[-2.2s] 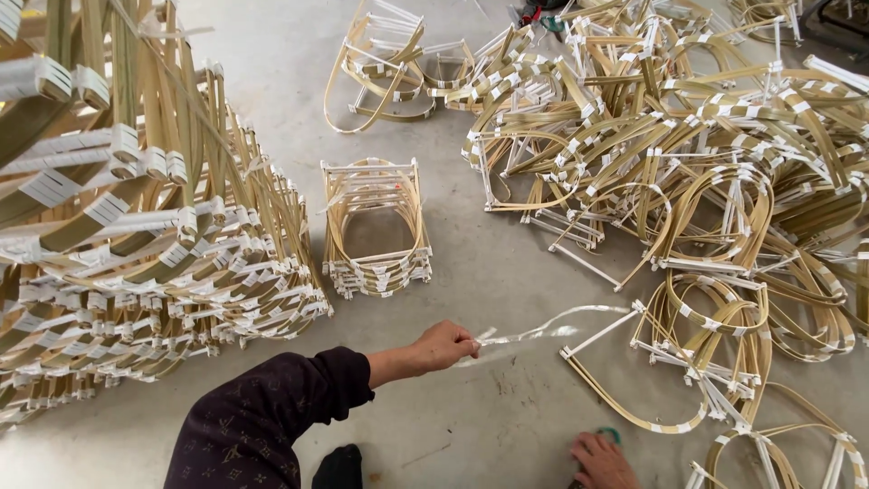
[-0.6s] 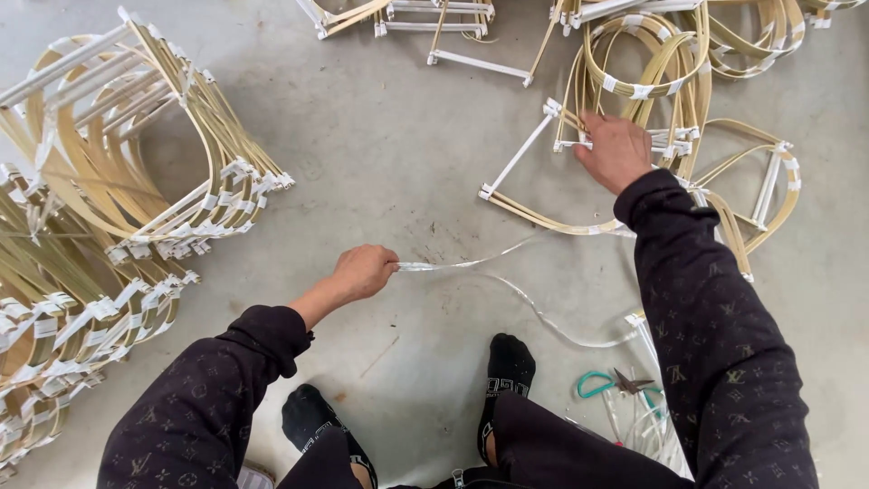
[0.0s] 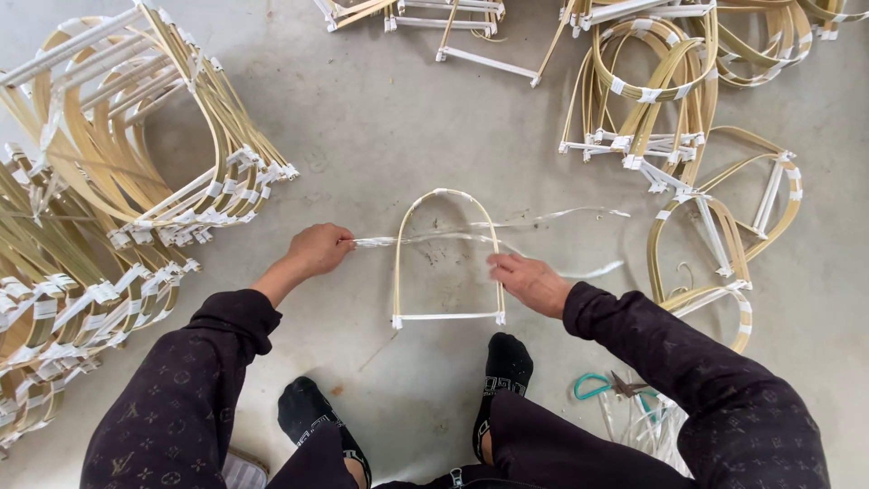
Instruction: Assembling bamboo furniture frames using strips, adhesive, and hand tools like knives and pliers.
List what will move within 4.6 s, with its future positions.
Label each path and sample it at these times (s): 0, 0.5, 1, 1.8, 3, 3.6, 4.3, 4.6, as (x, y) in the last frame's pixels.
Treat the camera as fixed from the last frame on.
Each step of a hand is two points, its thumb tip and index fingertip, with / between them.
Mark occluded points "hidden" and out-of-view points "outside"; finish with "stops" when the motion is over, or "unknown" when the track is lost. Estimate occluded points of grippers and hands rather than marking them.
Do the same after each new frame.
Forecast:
white plastic tie strip: (486, 240) (410, 263) stops
white plastic tie strip: (486, 225) (448, 217) stops
U-shaped bamboo frame: (448, 261) (443, 262) (433, 245) (426, 245) hidden hidden hidden hidden
U-shaped bamboo frame: (654, 52) (634, 79) (459, 223) (432, 233) hidden hidden hidden hidden
U-shaped bamboo frame: hidden hidden (664, 152) (602, 130) (438, 248) hidden hidden hidden
U-shaped bamboo frame: hidden hidden hidden hidden (547, 126) (443, 252) stops
U-shaped bamboo frame: hidden hidden hidden hidden (662, 177) (662, 177) (687, 179) (719, 163)
U-shaped bamboo frame: hidden hidden hidden hidden (657, 167) (657, 167) (683, 160) (718, 136)
left hand: (354, 246)/(354, 248) (402, 280)/(400, 230) (386, 249)/(381, 214) (383, 238)/(371, 204) (380, 214)/(379, 201) (392, 241)/(382, 208) (395, 222)/(372, 187) (397, 202)/(381, 177)
right hand: (507, 277)/(496, 266) (617, 140)/(615, 125) (460, 311)/(455, 298) (561, 183)/(567, 178) (558, 200)/(553, 181) (556, 208)/(555, 170) (749, 141)/(734, 139) (760, 151)/(746, 156)

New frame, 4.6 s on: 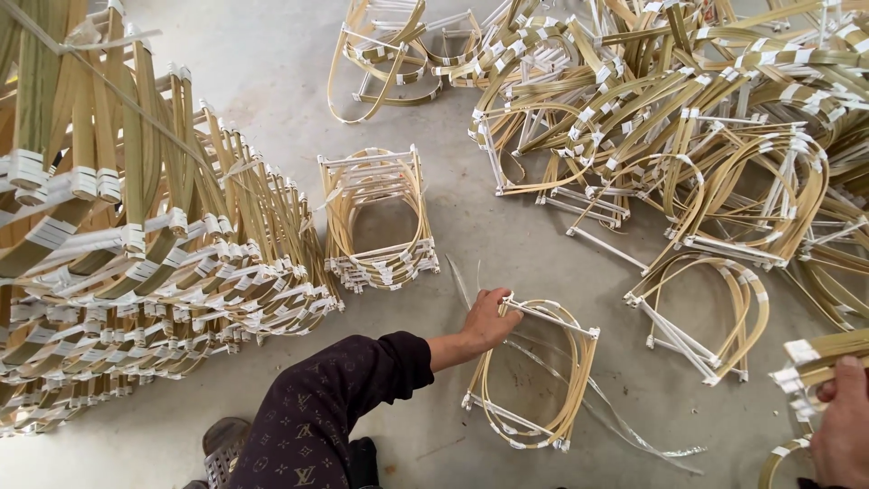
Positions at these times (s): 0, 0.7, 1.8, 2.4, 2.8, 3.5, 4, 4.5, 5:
U-shaped bamboo frame: (821, 378) (667, 277) (602, 321) (607, 328) (539, 356) (534, 354) hidden hidden hidden
U-shaped bamboo frame: (821, 356) (658, 266) (575, 306) (446, 215) (493, 286) (544, 346) (535, 361) (535, 361) hidden
U-shaped bamboo frame: (702, 315) (702, 315) (702, 315) (702, 315) (702, 315) (702, 315) (690, 294) (676, 286) (536, 349)
left hand: (518, 313)/(508, 292) (605, 365)/(611, 348) (590, 354)/(598, 332) (492, 259)/(499, 245) (515, 386)/(533, 374) (478, 332)/(481, 328) (483, 349)/(487, 319) (484, 352)/(486, 320) (487, 335)/(490, 317)
right hand: (868, 384)/(854, 386) (618, 359)/(617, 343) (587, 367)/(589, 352) (571, 402)/(560, 380) (511, 406)/(510, 386) (584, 419)/(576, 402) (663, 358)/(676, 341) (662, 365)/(670, 356) (570, 395)/(573, 377)

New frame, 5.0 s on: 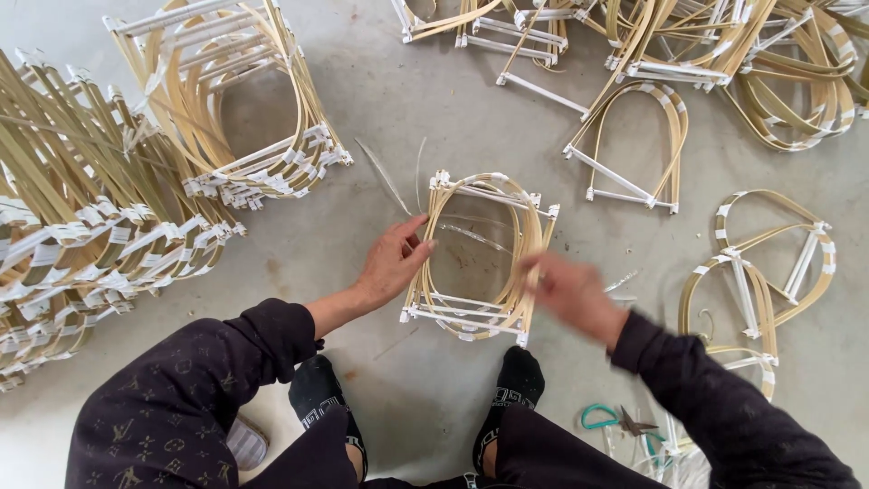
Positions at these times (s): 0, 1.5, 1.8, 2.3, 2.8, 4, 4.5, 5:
U-shaped bamboo frame: (475, 261) (461, 354) (461, 354) hidden hidden hidden hidden hidden
U-shaped bamboo frame: (627, 147) (710, 111) (548, 218) (493, 278) hidden hidden hidden hidden
U-shaped bamboo frame: (635, 149) (509, 129) (289, 52) (470, 247) (494, 277) (494, 277) hidden hidden
U-shaped bamboo frame: (728, 315) (728, 315) (728, 315) (728, 315) (728, 315) (656, 189) (500, 261) hidden
left hand: (426, 239)/(426, 217) (463, 161)/(450, 107) (372, 152)/(354, 90) (461, 351)/(508, 341) (466, 256)/(464, 203) (440, 250)/(433, 222) (441, 248)/(439, 221) (421, 220)/(422, 222)
right hand: (520, 285)/(522, 265) (828, 181)/(816, 190) (664, 190)/(639, 190) (621, 212)/(594, 210) (689, 258)/(696, 252) (675, 271)/(697, 260) (584, 291)/(580, 277) (562, 262)/(538, 261)

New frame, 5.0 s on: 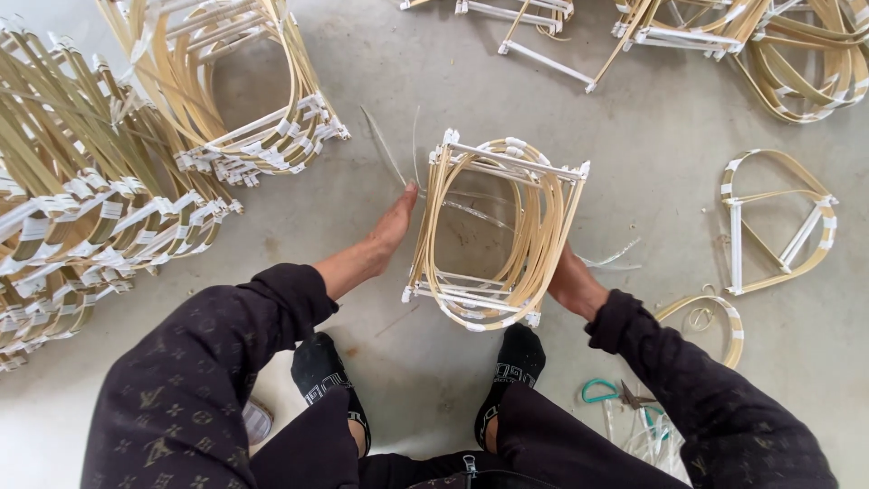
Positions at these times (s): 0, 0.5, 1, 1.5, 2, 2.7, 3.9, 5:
white plastic tie strip: (475, 213) (475, 213) (464, 207) (413, 217) (413, 244) (421, 206) (434, 203) (462, 203)
stack of bamboo frames: (494, 231) (491, 225) (472, 234) stops
left hand: (411, 188)/(412, 192) (428, 193)/(456, 208) (403, 201)/(414, 182) (353, 215)/(359, 218) (401, 237)/(416, 223) (404, 218)/(411, 215) (426, 208)/(434, 207) (440, 243)/(451, 233)
right hand: (556, 230)/(532, 231) (542, 230)/(516, 241) (586, 214)/(559, 217) (551, 170)/(539, 159) (448, 224)/(452, 214) (463, 238)/(472, 235) (427, 202)/(412, 185) (470, 204)/(463, 214)

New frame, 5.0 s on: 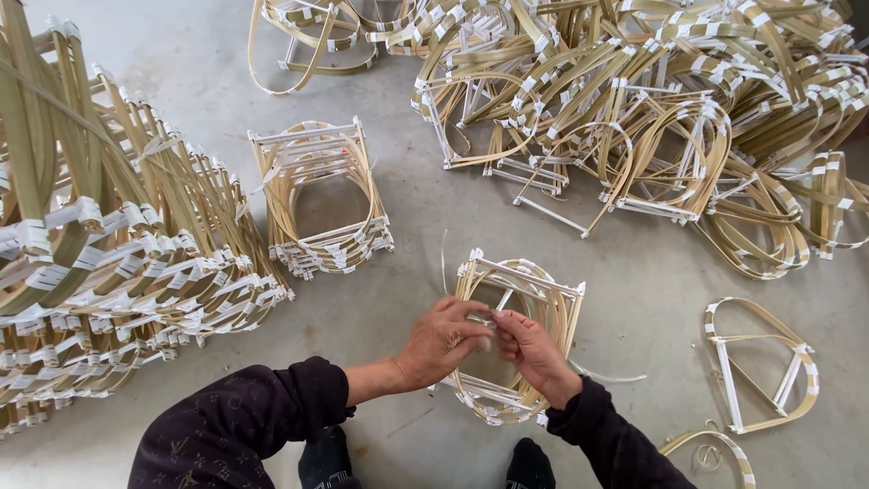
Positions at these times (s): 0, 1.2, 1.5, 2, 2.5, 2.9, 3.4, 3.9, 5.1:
white plastic tie strip: (494, 312) (485, 305) (486, 296) (478, 308) (480, 300) (469, 310) (470, 310) (473, 314) (473, 294)
white plastic tie strip: (587, 372) (587, 372) (587, 372) (587, 372) (587, 372) (587, 372) (587, 372) (587, 372) (564, 359)
left hand: (479, 340)/(488, 334) (449, 281)/(458, 290) (482, 297)/(479, 311) (464, 318)/(463, 312) (462, 308)/(460, 308) (457, 314)/(458, 314) (468, 323)/(462, 308) (444, 330)/(437, 328) (485, 342)/(489, 331)
right hand: (500, 314)/(494, 322) (502, 304)/(495, 301) (474, 317)/(469, 306) (474, 319)/(470, 311) (472, 320)/(470, 310) (473, 314)/(469, 317) (479, 310)/(468, 313) (513, 304)/(516, 305) (603, 365)/(597, 367)

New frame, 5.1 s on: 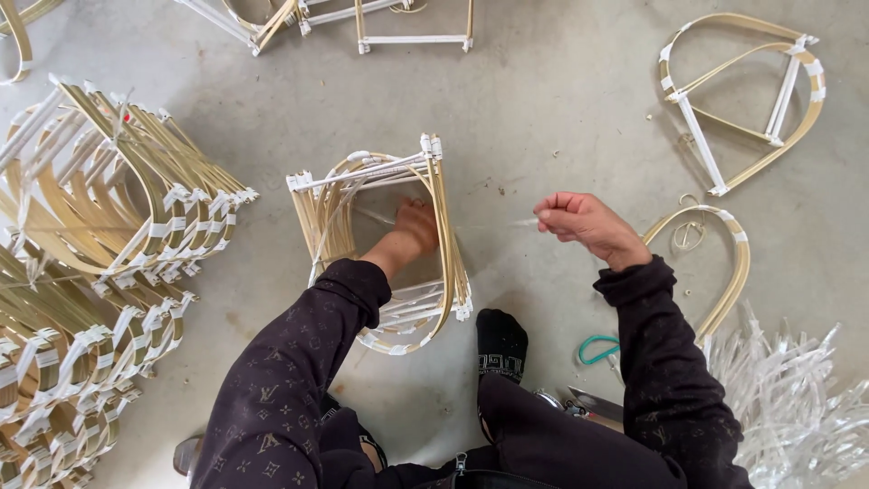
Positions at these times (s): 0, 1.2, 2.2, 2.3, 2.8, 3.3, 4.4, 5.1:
white plastic tie strip: (502, 224) (466, 248) (464, 231) (465, 225) (470, 204) (464, 198) (493, 209) (483, 211)
left hand: (430, 233)/(433, 217) (472, 267)/(481, 257) (457, 271)/(472, 255) (455, 267)/(470, 252) (442, 248)/(457, 255) (442, 241)/(453, 264) (481, 222)/(484, 226) (465, 228)/(463, 222)
right hand: (544, 214)/(539, 217) (462, 251)/(463, 197) (467, 235)/(466, 229) (474, 236)/(462, 229) (479, 188)/(469, 184) (469, 192)/(453, 187) (508, 207)/(495, 203) (494, 217)/(483, 212)

